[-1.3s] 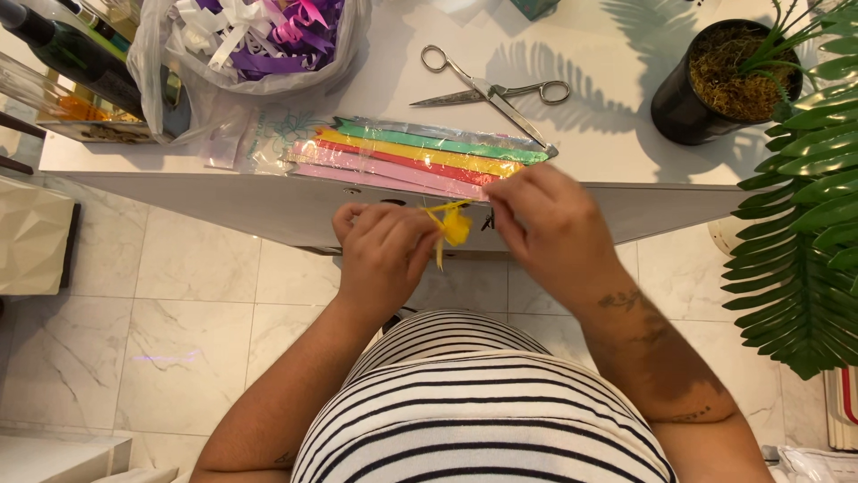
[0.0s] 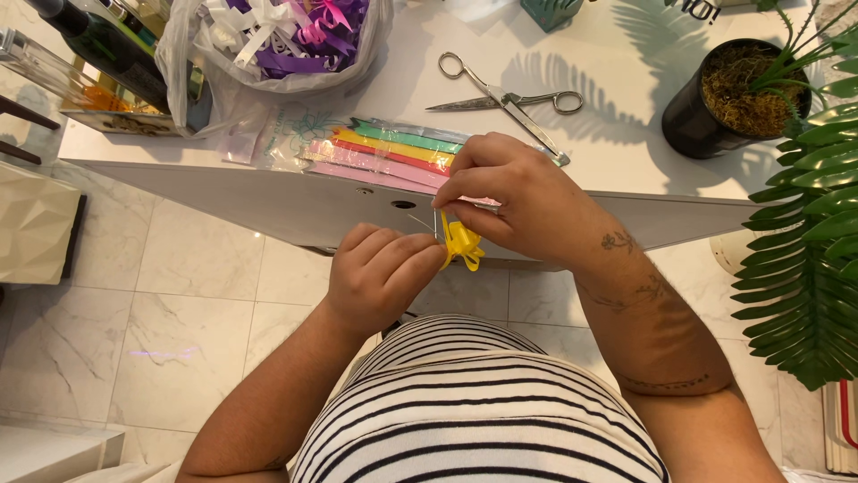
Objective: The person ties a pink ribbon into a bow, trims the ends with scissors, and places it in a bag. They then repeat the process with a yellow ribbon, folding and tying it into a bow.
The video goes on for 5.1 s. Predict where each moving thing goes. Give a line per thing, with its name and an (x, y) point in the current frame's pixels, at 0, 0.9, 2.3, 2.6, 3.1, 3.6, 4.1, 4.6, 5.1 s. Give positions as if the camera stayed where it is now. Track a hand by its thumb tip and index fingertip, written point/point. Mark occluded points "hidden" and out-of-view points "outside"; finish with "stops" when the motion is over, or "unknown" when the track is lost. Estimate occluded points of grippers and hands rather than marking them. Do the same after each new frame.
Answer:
yellow ribbon bow: (461, 241) (450, 240) (440, 239) (439, 246) (437, 238) (436, 236) (436, 232) (446, 247) (431, 190)
left hand: (444, 249)/(445, 251) (438, 242)/(438, 245) (441, 237)/(441, 232) (431, 243)/(418, 233) (422, 223)/(431, 218) (430, 232)/(434, 236) (428, 224)/(438, 235) (431, 239)/(431, 246) (422, 203)/(421, 206)
right hand: (445, 206)/(440, 206) (391, 204)/(390, 209) (448, 237)/(441, 227) (446, 241)/(442, 238) (441, 226)/(439, 228) (444, 220)/(436, 217) (440, 229)/(430, 230) (473, 238)/(464, 234) (451, 247)/(438, 248)

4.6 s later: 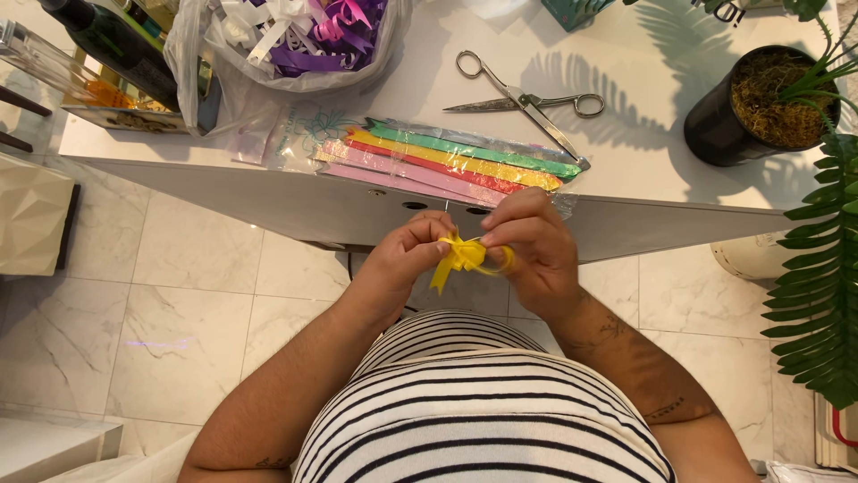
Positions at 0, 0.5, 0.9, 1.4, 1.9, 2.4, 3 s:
yellow ribbon bow: (464, 254) (451, 196) (417, 190) (375, 186) (340, 194) (324, 232) (307, 246)
left hand: (448, 244)/(447, 251) (440, 208)/(438, 211) (413, 206)/(408, 208) (364, 183)/(365, 188) (336, 212)/(335, 208) (328, 247)/(302, 251) (306, 258)/(311, 238)
right hand: (495, 248)/(485, 242) (474, 256)/(459, 256) (451, 245)/(436, 248) (399, 237)/(389, 243) (355, 211)/(350, 202) (335, 250)/(326, 240) (323, 251)/(324, 254)

